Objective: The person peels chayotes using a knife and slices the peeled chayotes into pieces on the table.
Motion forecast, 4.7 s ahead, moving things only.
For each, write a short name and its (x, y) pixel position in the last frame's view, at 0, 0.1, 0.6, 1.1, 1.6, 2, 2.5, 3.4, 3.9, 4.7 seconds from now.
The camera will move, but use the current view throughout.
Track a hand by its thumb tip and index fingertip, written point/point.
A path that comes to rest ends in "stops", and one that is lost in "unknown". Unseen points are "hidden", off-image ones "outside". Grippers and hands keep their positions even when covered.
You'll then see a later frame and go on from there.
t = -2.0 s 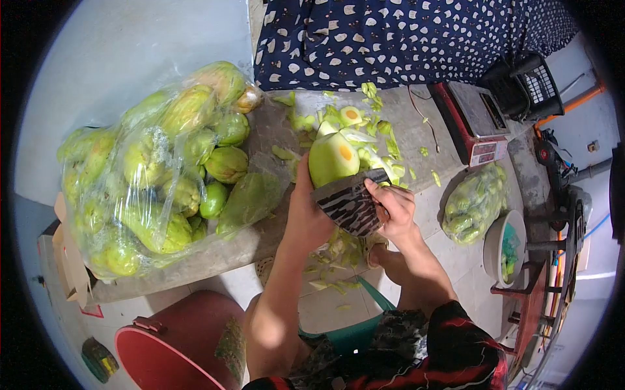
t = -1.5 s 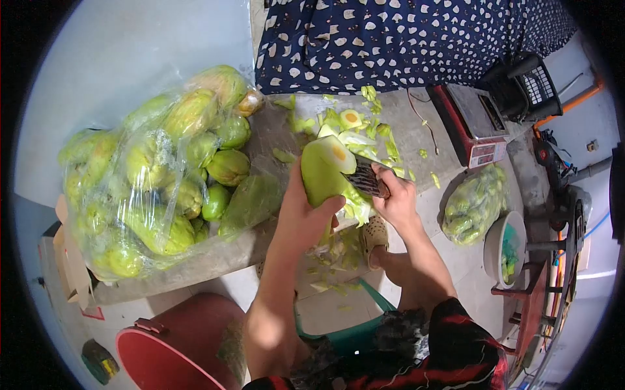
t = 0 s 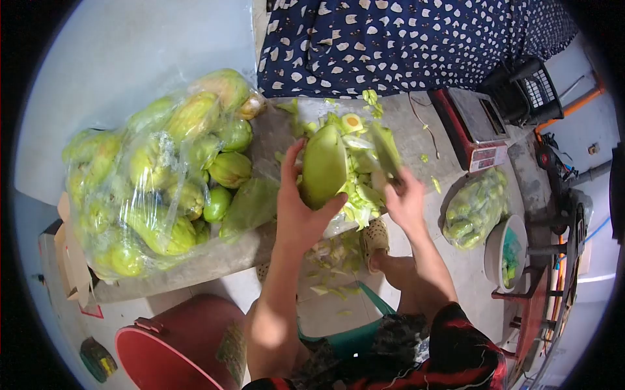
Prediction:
large pale green chayote: (323, 170) (323, 168) (314, 174) (320, 193) (330, 200) (330, 201) (322, 201) (320, 189) stops
steel cleaver knife: (388, 156) (363, 156) (381, 155) (377, 173) (381, 199) (382, 204) (372, 174) (341, 238) (354, 211) (361, 205)
left hand: (340, 199)/(303, 145) (342, 199)/(306, 149) (313, 179)/(305, 157) (326, 199)/(313, 171) (342, 222)/(331, 183) (340, 223)/(330, 186) (336, 222)/(319, 178) (295, 165)/(326, 165) (301, 167)/(325, 168) (302, 169)/(317, 167)
right hand: (390, 183)/(390, 169) (384, 184)/(383, 172) (390, 185)/(390, 167) (383, 192)/(380, 176) (380, 201)/(383, 186) (377, 204)/(382, 187) (385, 191)/(382, 175) (365, 227)/(359, 205) (374, 213)/(370, 191) (369, 207)/(368, 196)

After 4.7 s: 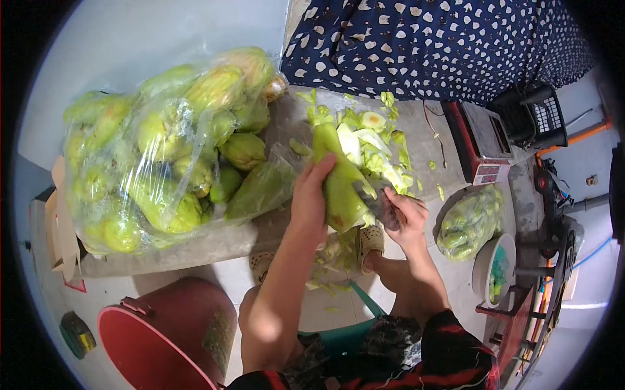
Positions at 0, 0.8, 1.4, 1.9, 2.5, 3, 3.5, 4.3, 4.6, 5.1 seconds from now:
steel cleaver knife: (377, 202) (375, 197) (376, 198) (376, 213) (375, 205) (374, 205) (374, 214) (374, 217) (379, 202) (376, 195)
left hand: (327, 157)/(339, 158) (345, 162)/(346, 157) (345, 163)/(349, 158) (329, 156)/(340, 151) (342, 161)/(349, 157) (340, 162)/(347, 158) (324, 155)/(334, 150) (335, 160)/(342, 153) (330, 158)/(339, 151) (328, 159)/(338, 156)

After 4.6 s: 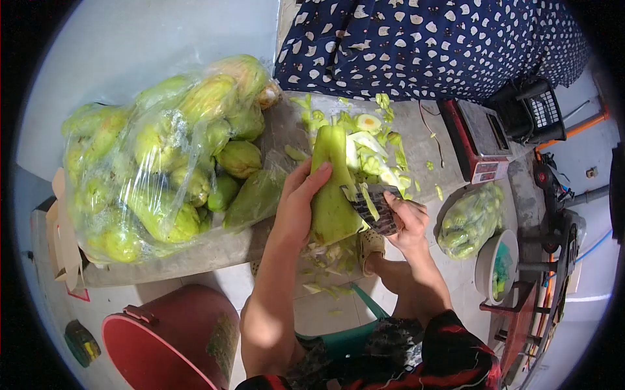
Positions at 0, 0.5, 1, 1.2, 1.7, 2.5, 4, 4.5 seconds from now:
large pale green chayote: (333, 189) (332, 191) (331, 189) (328, 187) (329, 233) (332, 246) hidden (332, 240)
steel cleaver knife: (375, 206) (373, 199) (370, 198) (367, 196) (407, 205) (406, 221) (389, 226) (386, 231)
left hand: (323, 165)/(333, 157) (322, 165)/(332, 162) (326, 164)/(328, 156) (324, 164)/(324, 158) (339, 219)/(333, 201) (342, 232)/(344, 214) unknown
right hand: (381, 208)/(387, 195) (377, 202)/(385, 192) (379, 204)/(381, 189) (380, 209)/(380, 197) (398, 229)/(395, 217) (401, 239)/(392, 220) (390, 243)/(378, 225) (390, 246)/(385, 236)

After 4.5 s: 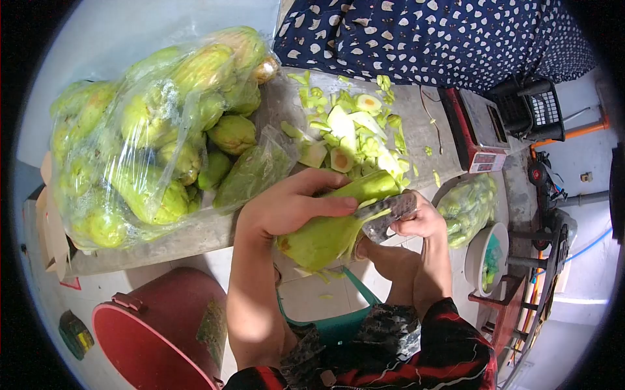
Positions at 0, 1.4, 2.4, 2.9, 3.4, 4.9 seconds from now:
large pale green chayote: (333, 222) (337, 159) (338, 163) (340, 165) (345, 168) (348, 230)
steel cleaver knife: (387, 214) (366, 223) (376, 197) (374, 203) (374, 181) (427, 209)
left hand: (353, 203)/(340, 183) (301, 132)/(339, 129) (310, 136)/(340, 136) (317, 140)/(345, 139) (328, 141)/(349, 138) (355, 202)/(368, 193)
right hand: (391, 230)/(385, 220) (382, 207)/(384, 191) (377, 196)/(387, 182) (377, 203)/(385, 185) (388, 190)/(388, 174) (423, 223)/(425, 215)

